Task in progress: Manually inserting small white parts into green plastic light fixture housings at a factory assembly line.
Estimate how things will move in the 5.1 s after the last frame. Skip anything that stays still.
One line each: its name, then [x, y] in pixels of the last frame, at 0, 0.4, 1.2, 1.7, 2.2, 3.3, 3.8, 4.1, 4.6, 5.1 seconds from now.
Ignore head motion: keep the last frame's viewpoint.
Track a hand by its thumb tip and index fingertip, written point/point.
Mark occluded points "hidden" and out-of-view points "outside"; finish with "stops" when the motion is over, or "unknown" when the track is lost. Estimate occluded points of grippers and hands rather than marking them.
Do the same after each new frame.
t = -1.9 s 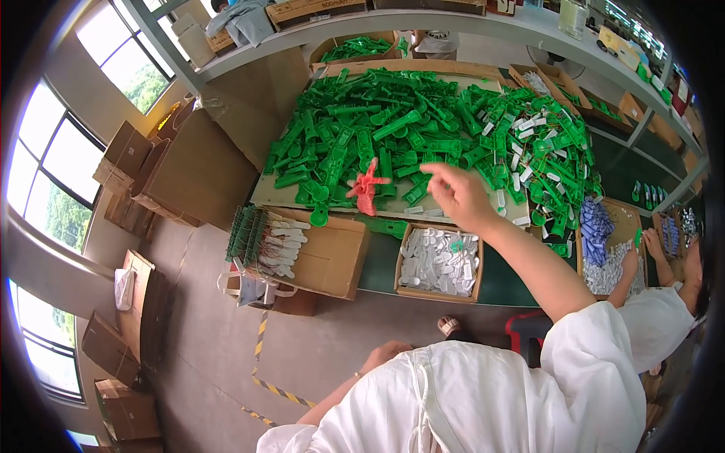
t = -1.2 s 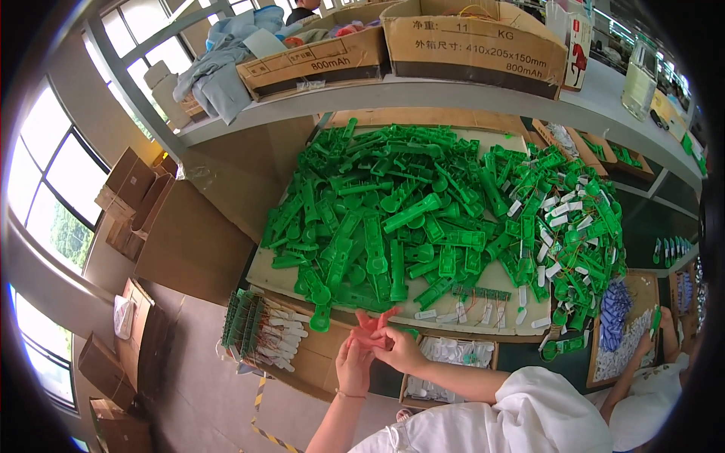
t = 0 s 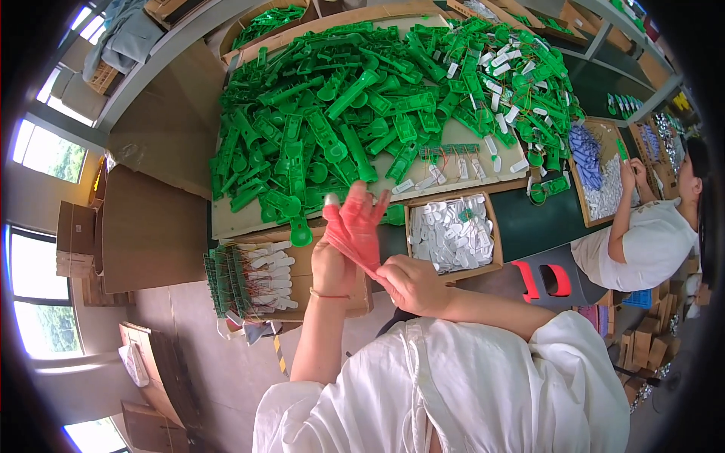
green plastic housing: [391, 214] [391, 214] [391, 214] [391, 214] [391, 214] [364, 213] [456, 189] [465, 198] [384, 214] [438, 200]
small white plastic part: hidden hidden hidden hidden hidden [436, 208] [482, 205] [479, 219] [391, 234] [450, 232]
left hand: [343, 214]/[357, 198] [367, 214]/[403, 206] [427, 201]/[414, 177] [386, 258]/[410, 186] [337, 249]/[363, 239] [402, 230]/[383, 207] [478, 231]/[462, 184] [489, 248]/[468, 196] [411, 235]/[398, 222] [467, 223]/[453, 197]
right hand: [380, 277]/[382, 271] [398, 291]/[402, 285] [450, 316]/[450, 307] [437, 269]/[413, 221] [407, 225]/[403, 217] [436, 219]/[438, 215] [487, 198]/[492, 178] [483, 211]/[493, 195] [465, 217]/[462, 208] [478, 224]/[483, 209]

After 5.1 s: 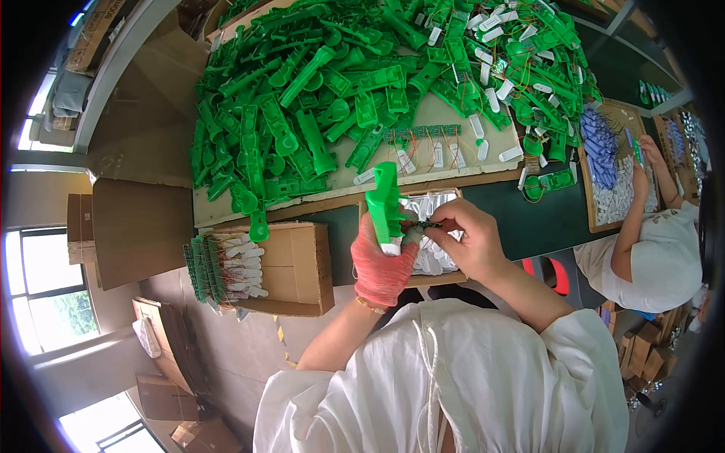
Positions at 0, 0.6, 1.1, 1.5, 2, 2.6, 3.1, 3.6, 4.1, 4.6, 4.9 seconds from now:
green plastic housing: [385, 204] [419, 175] [451, 170] [455, 172] [459, 176] [467, 186] [455, 186] [470, 201] [490, 218] [499, 229] [484, 219]
small wired circuit board: [426, 225] [445, 227] [465, 219] [468, 218] [476, 224] [481, 238] [474, 244] [477, 251] [490, 256] [490, 250] [490, 247]
left hand: [416, 234]/[397, 205] [447, 209]/[444, 193] [431, 201]/[452, 189] [444, 203]/[455, 201] [447, 211]/[458, 211] [453, 215]/[461, 207] [453, 231]/[450, 218] [464, 240]/[473, 213] [477, 276]/[475, 216] [493, 280]/[488, 221] [481, 265]/[472, 217]
right hand: [432, 234]/[437, 219] [453, 239]/[454, 212] [467, 225]/[468, 205] [462, 228]/[468, 207] [467, 235]/[471, 215] [466, 248]/[481, 221] [472, 245]/[476, 225] [497, 241]/[501, 196] [483, 269]/[478, 241] [493, 271]/[489, 244] [479, 263]/[478, 238]

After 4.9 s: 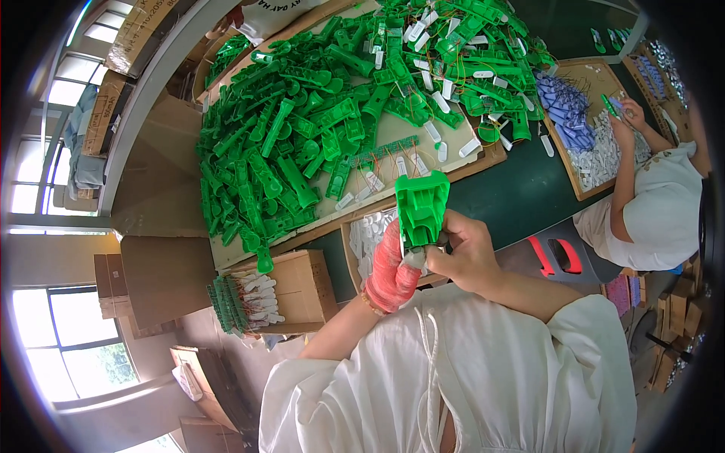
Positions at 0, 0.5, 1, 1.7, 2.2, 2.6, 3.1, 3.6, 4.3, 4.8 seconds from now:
green plastic housing: [421, 214] [428, 192] [449, 205] [423, 203] [418, 196] [413, 197] [512, 53] hidden hidden hidden
green plastic housing: [340, 178] [340, 178] [340, 178] [340, 178] [340, 178] [340, 178] [340, 178] [337, 188] [282, 218] [299, 238]
left hand: [430, 256]/[422, 215] [424, 243]/[424, 201] [429, 248]/[422, 207] [422, 245]/[416, 202] [413, 241]/[423, 201] [416, 230]/[429, 217] [336, 211]/[326, 197] [342, 217]/[325, 198] [301, 227]/[309, 215] [310, 255]/[314, 234]
right hand: [419, 253]/[420, 232] [433, 235]/[425, 216] [425, 247]/[427, 219] [435, 249]/[417, 224] [431, 241]/[419, 228] [426, 233]/[417, 234] [515, 66]/[504, 68] [392, 171]/[391, 162] [374, 216]/[380, 212] [389, 232]/[395, 227]

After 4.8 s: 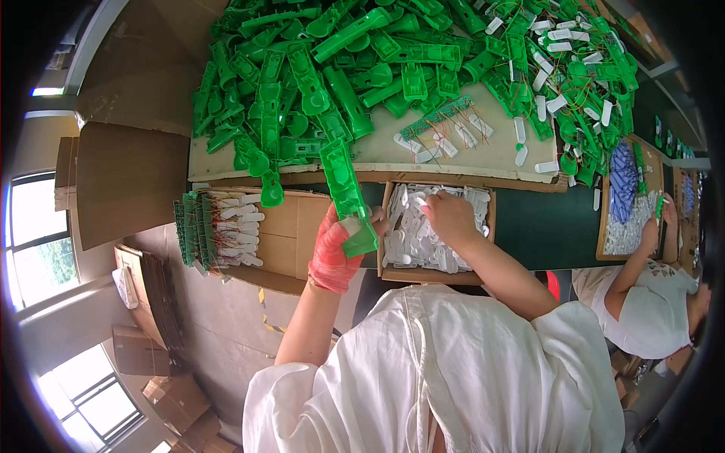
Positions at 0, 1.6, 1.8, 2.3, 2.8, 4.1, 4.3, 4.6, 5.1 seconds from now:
green plastic housing: [348, 195] [397, 159] [382, 157] [413, 138] [458, 150] [500, 175] [428, 167] [460, 169] [513, 210]
small white plastic part: [423, 203] hidden hidden [400, 184] hidden hidden hidden hidden hidden
strip of wired circuit boards: [436, 117] [429, 128] [456, 125] [463, 178] [501, 209] [535, 232] [491, 210] [484, 223] [528, 225]
small wired circuit board: hidden hidden hidden hidden hidden [481, 212] [420, 194] [446, 208] [477, 239]
left hand: [349, 219]/[355, 188] [375, 194]/[359, 157] [369, 197]/[350, 155] [443, 196]/[424, 145] [437, 167]/[454, 158] [481, 195]/[482, 175] [421, 182]/[420, 175] [447, 193]/[452, 175] [478, 242]/[477, 194]
right hand: [425, 208]/[433, 205] [439, 130]/[433, 114] [444, 144]/[441, 134] [484, 175]/[481, 159] [511, 227]/[525, 204] [500, 222]/[505, 202] [465, 205]/[466, 198] [465, 215]/[458, 192] [482, 252]/[481, 229]

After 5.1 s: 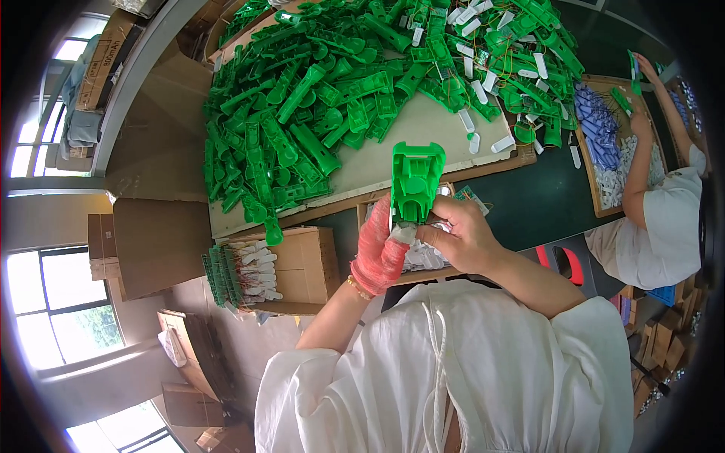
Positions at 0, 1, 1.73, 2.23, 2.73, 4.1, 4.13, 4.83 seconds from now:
green plastic housing: [416, 188] [417, 185] [450, 165] [459, 171] [459, 158] [573, 144] stops
green plastic housing: [315, 148] [315, 148] [315, 148] [315, 148] [315, 148] [317, 147] [319, 148] [372, 202]
small white plastic part: hidden hidden [429, 202] [433, 206] [436, 187] hidden hidden hidden
small wired circuit board: [410, 224] [422, 224] [445, 214] [448, 214] [446, 196] hidden hidden hidden
left hand: [409, 226]/[406, 188] [423, 228]/[421, 189] [443, 224]/[434, 175] [440, 226]/[432, 181] [433, 210]/[440, 168] [335, 180]/[312, 149] [335, 185]/[313, 154] [371, 219]/[384, 203]
right hand: [414, 233]/[409, 214] [436, 228]/[430, 216] [452, 216]/[444, 196] [446, 219]/[450, 202] [448, 192]/[443, 186] [396, 234]/[385, 223] [399, 235]/[391, 226] [409, 208]/[402, 204]

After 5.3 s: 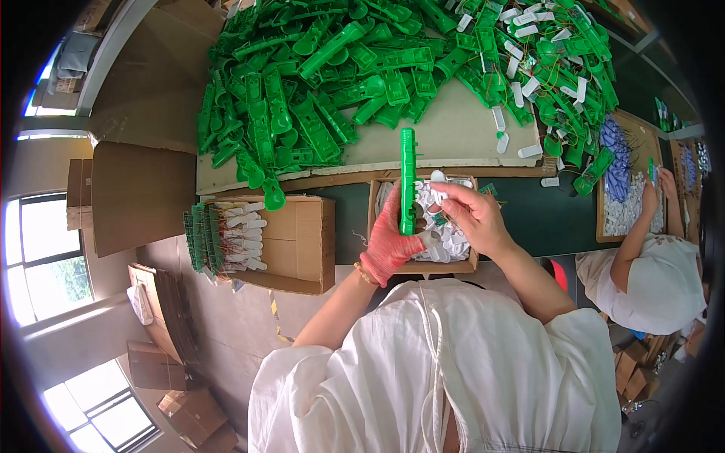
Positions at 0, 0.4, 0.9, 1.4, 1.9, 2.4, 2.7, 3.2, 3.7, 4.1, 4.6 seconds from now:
green plastic housing: [408, 182] [449, 185] [442, 193] [459, 203] [393, 221] [407, 173] [415, 147] [475, 137] [492, 151] [464, 155] [456, 117]
small white plastic part: [437, 195] [467, 203] [464, 217] [441, 228] [418, 219] [395, 210] [412, 194] hidden hidden hidden hidden
strip of wired circuit boards: [485, 194] [485, 194] [485, 194] [485, 194] [465, 209] [477, 213] [466, 196] [539, 211] hidden hidden hidden
left hand: [435, 236]/[410, 182] [445, 237]/[392, 173] [456, 255]/[433, 173] [453, 260]/[441, 201] [390, 237]/[404, 225] [424, 226]/[419, 194] [458, 202]/[447, 169] [484, 132]/[494, 136] [478, 189]/[486, 155] [438, 176]/[457, 166] [442, 130]/[466, 146]
right hand: [442, 203]/[436, 176] [469, 206]/[465, 206] [466, 224]/[463, 225] [440, 246]/[451, 247] [453, 224]/[450, 215] [477, 224]/[472, 213] [483, 220]/[485, 200] [537, 229]/[557, 210] [506, 230]/[518, 202] [498, 227]/[497, 203] [509, 219]/[518, 191]

